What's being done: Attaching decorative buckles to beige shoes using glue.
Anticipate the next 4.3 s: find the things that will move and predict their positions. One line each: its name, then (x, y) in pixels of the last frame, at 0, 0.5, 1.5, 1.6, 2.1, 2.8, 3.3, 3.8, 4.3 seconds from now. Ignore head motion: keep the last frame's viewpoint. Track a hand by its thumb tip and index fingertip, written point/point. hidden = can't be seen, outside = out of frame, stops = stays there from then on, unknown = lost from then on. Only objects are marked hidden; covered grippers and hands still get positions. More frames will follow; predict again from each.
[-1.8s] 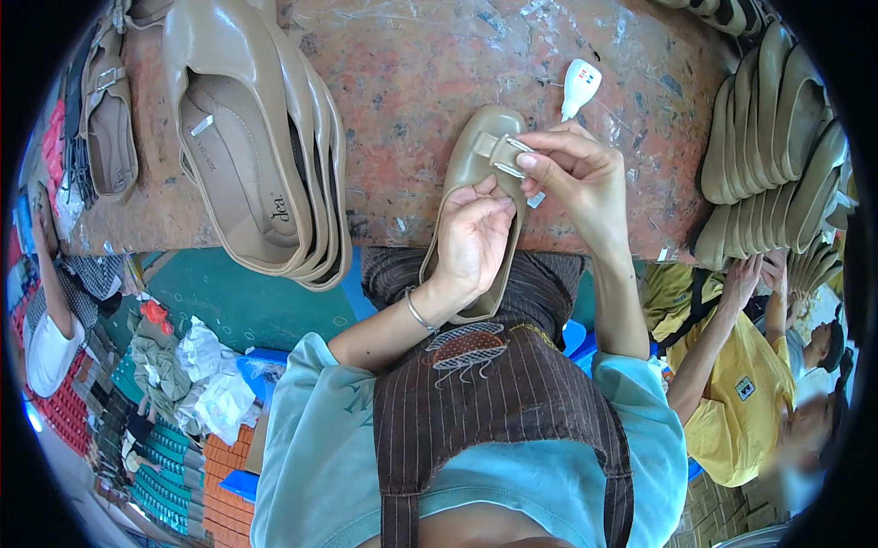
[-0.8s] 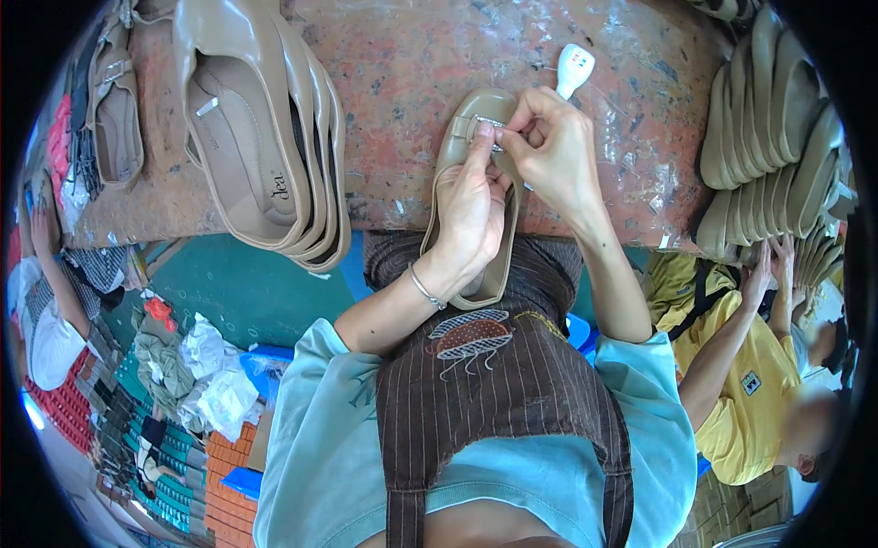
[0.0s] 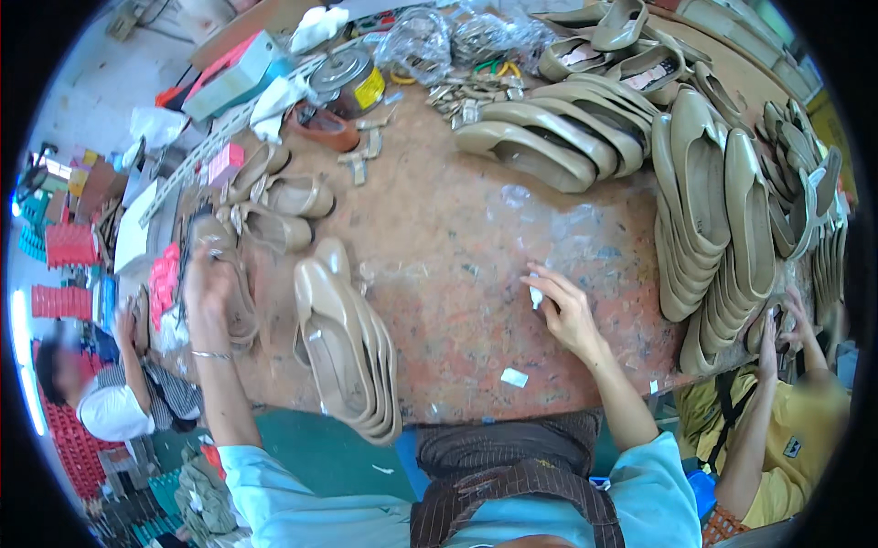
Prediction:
white glue bottle: (536, 295) (556, 302) (573, 315) (572, 323) (581, 345) (525, 360) (524, 356) (519, 356) (538, 351)
beige shoe: (222, 274) (241, 267) stops
beige shoe: (333, 345) (333, 345) (333, 345) (315, 351) (457, 374) (486, 388) stops
beige strap buckle: (320, 269) (234, 223) stops
bunch of beige strap buckles: (473, 93) (506, 83) (403, 274) stops
left hand: (200, 240)/(205, 230) (524, 96)/(522, 73) (285, 295)/(263, 268) (298, 340)/(284, 331) (430, 394)/(414, 415) (495, 378)/(490, 358) (495, 368)/(493, 353) stops
right hand: (547, 297)/(529, 281) (546, 302)/(549, 285) (562, 317)/(563, 301) (563, 324)/(565, 306) (566, 353)/(573, 334) (526, 367)/(525, 350) (526, 363)/(525, 348) (521, 364)/(520, 348) (539, 357)/(539, 342)

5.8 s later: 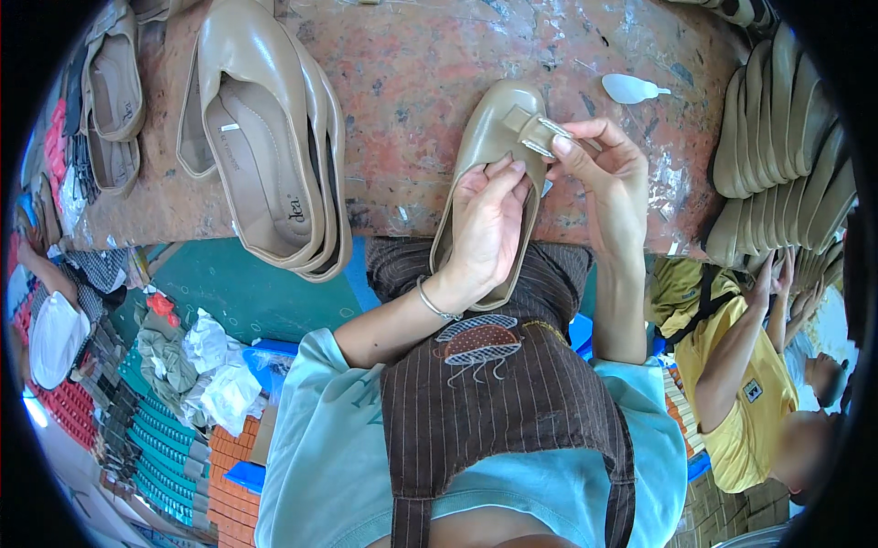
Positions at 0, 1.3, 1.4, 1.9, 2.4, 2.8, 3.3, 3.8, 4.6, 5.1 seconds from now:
white glue bottle: (631, 89) (631, 89) (631, 89) (624, 88) (633, 151) (567, 173) (546, 166) (544, 165) (629, 105) (631, 105)
beige shoe: (491, 189) (464, 260) (72, 323) hidden hidden hidden hidden hidden hidden hidden
beige shoe: (258, 137) (258, 137) (258, 137) (257, 135) (491, 212) (484, 198) stops
beige strap buckle: (540, 134) (381, 260) hidden hidden hidden hidden hidden hidden hidden hidden
left hand: (517, 163)/(518, 142) (329, 290)/(383, 235) unknown
right hand: (555, 140)/(557, 129) (636, 150)/(644, 139) (635, 137)/(654, 124) (600, 96)/(629, 84) (607, 153)/(620, 139) (556, 185)/(567, 159) (544, 176)/(555, 155) (544, 177)/(553, 158) (628, 131)/(662, 116) outside

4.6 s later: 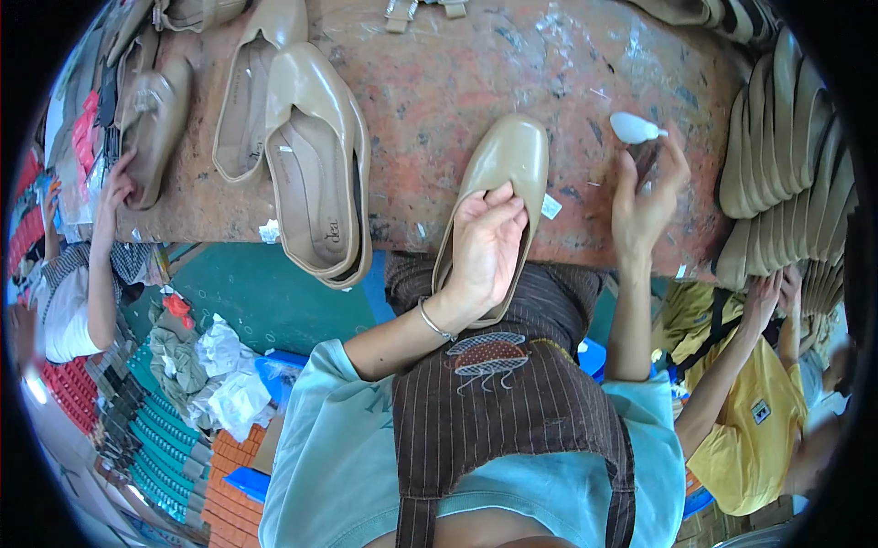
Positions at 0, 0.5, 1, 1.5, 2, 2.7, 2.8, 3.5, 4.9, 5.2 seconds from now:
white glue bottle: (635, 129) (634, 128) (634, 128) (634, 128) (634, 128) (632, 130) (633, 130) (582, 197) (560, 197) (548, 194)
beige shoe: (494, 216) (496, 212) (494, 215) (492, 218) (76, 178) hidden hidden hidden hidden hidden
beige shoe: (311, 162) (311, 162) (311, 162) (311, 162) (311, 162) (324, 160) (324, 159) (491, 224) stops
beige strap buckle: (454, 7) outside (518, 162) (511, 162) hidden hidden hidden hidden hidden hidden
left hand: (510, 202)/(500, 186) (514, 196)/(502, 181) (510, 198)/(514, 178) (513, 163)/(522, 153) unknown
right hand: (635, 155)/(666, 138) (451, 1)/outside (529, 185)/(537, 150) (528, 189)/(535, 152) (637, 173)/(657, 158) (612, 120)/(625, 113) (612, 121)/(625, 113) (569, 205)/(575, 178) (559, 207)/(566, 186) (548, 206)/(556, 186)

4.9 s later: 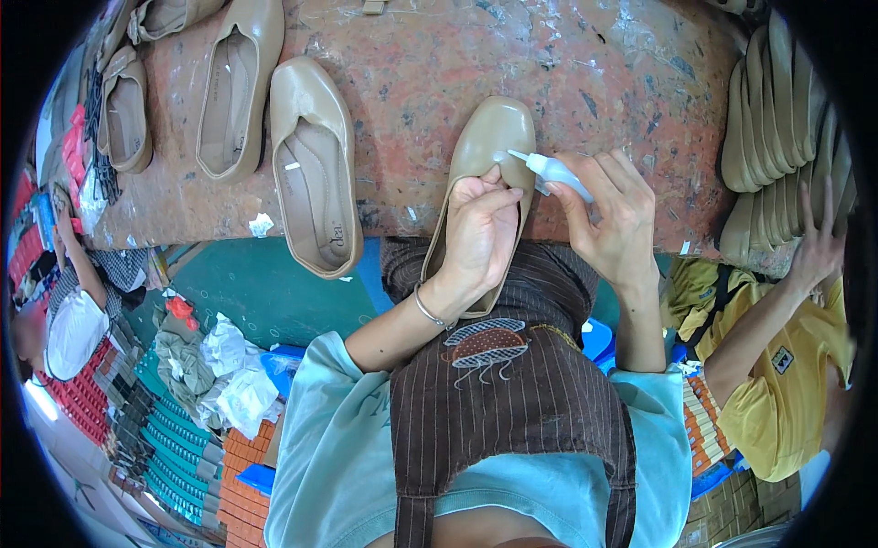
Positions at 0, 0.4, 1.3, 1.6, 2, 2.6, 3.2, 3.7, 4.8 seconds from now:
white glue bottle: (554, 171) (541, 169) (549, 168) (552, 170) (546, 169) (622, 72) (608, 55) stops
beige strap buckle: hidden hidden hidden hidden hidden hidden outside (545, 109) (495, 190)
left hand: (516, 193)/(501, 197) (517, 191)/(500, 194) (517, 192)/(500, 197) (519, 191)/(501, 198) (521, 188)/(515, 182) (512, 190)/(494, 195) (508, 186)/(488, 189) (503, 181)/(501, 174) (453, 194)/(473, 179)
right hand: (554, 183)/(561, 160) (542, 182)/(550, 161) (547, 177)/(552, 157) (550, 180)/(558, 161) (549, 180)/(553, 162) (612, 84)/(627, 68) outside (555, 110)/(548, 101) (577, 164)/(588, 154)

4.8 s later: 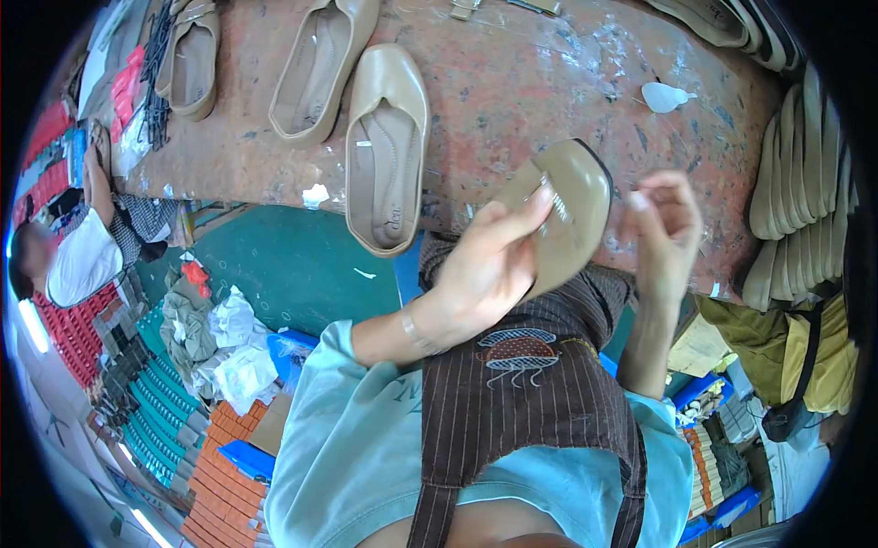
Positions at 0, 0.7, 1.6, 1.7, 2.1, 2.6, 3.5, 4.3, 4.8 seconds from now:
white glue bottle: (664, 96) (659, 96) (629, 210) (615, 204) (603, 196) (598, 194) (648, 110) (643, 102) (643, 102)
beige shoe: (538, 226) (211, 32) stops
beige shoe: (387, 151) (387, 151) (547, 217) stops
beige strap buckle: (549, 203) outside stops
beige strap buckle: (535, 5) (535, 5) (535, 5) hidden hidden hidden hidden outside (574, 169)
left hand: (521, 194)/(540, 185) (307, 119)/(330, 94) (562, 224)/(545, 202) (563, 226)/(555, 186) (573, 222)/(564, 166) (571, 224)/(564, 167) (564, 219)/(557, 189) (562, 212)/(547, 196) (568, 208)/(570, 167)
right hand: (627, 189)/(638, 182) (644, 108)/(675, 96) (613, 215)/(621, 192) (606, 215)/(614, 191) (599, 207)/(610, 190) (597, 206)/(609, 195) (639, 120)/(650, 97) (531, 21)/outside (590, 168)/(594, 167)

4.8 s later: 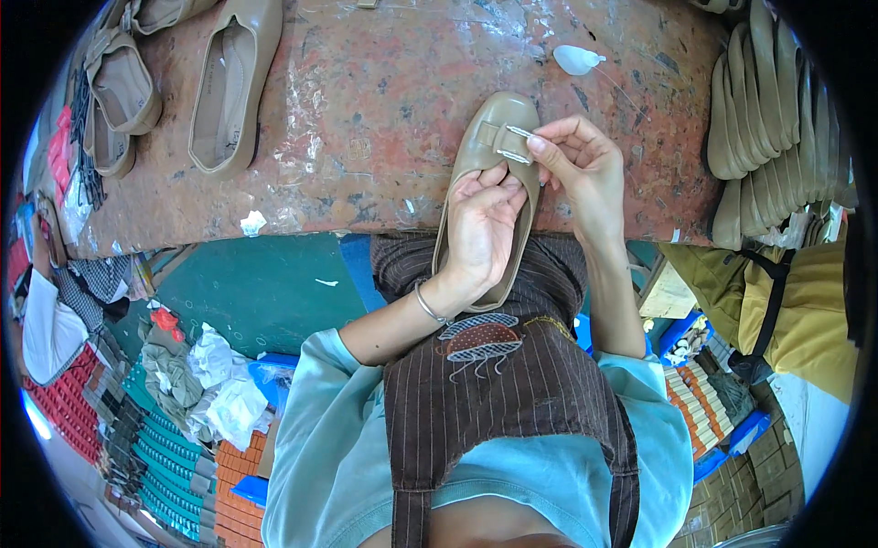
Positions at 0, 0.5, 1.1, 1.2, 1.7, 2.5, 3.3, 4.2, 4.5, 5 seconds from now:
white glue bottle: (576, 59) (576, 59) (576, 59) (576, 59) (576, 59) (578, 60) (604, 101) (614, 113) (599, 130) (554, 158)
beige shoe: (488, 199) (486, 199) (485, 200) (485, 200) (476, 199) (92, 117) stops
beige shoe: (233, 85) (233, 85) (233, 85) (233, 85) (233, 85) (233, 85) (442, 122) (464, 167) (460, 159) (475, 204)
left hand: (512, 184)/(507, 140) (510, 180)/(506, 145) (500, 148)/(511, 140) (497, 144)/(512, 139) (494, 141)/(504, 134) (158, 34)/(161, 35) (437, 200)/(389, 142) (478, 278)/(430, 213) (465, 124)/(460, 101) (491, 195)/(478, 176)
right hand: (529, 139)/(534, 136) (517, 140)/(523, 139) (514, 140)/(531, 135) (516, 140)/(542, 129) (546, 146)/(554, 119) (556, 69)/(570, 52) (581, 103)/(592, 92) (587, 108)/(592, 100) (574, 129)/(580, 109) (540, 168)/(543, 139)

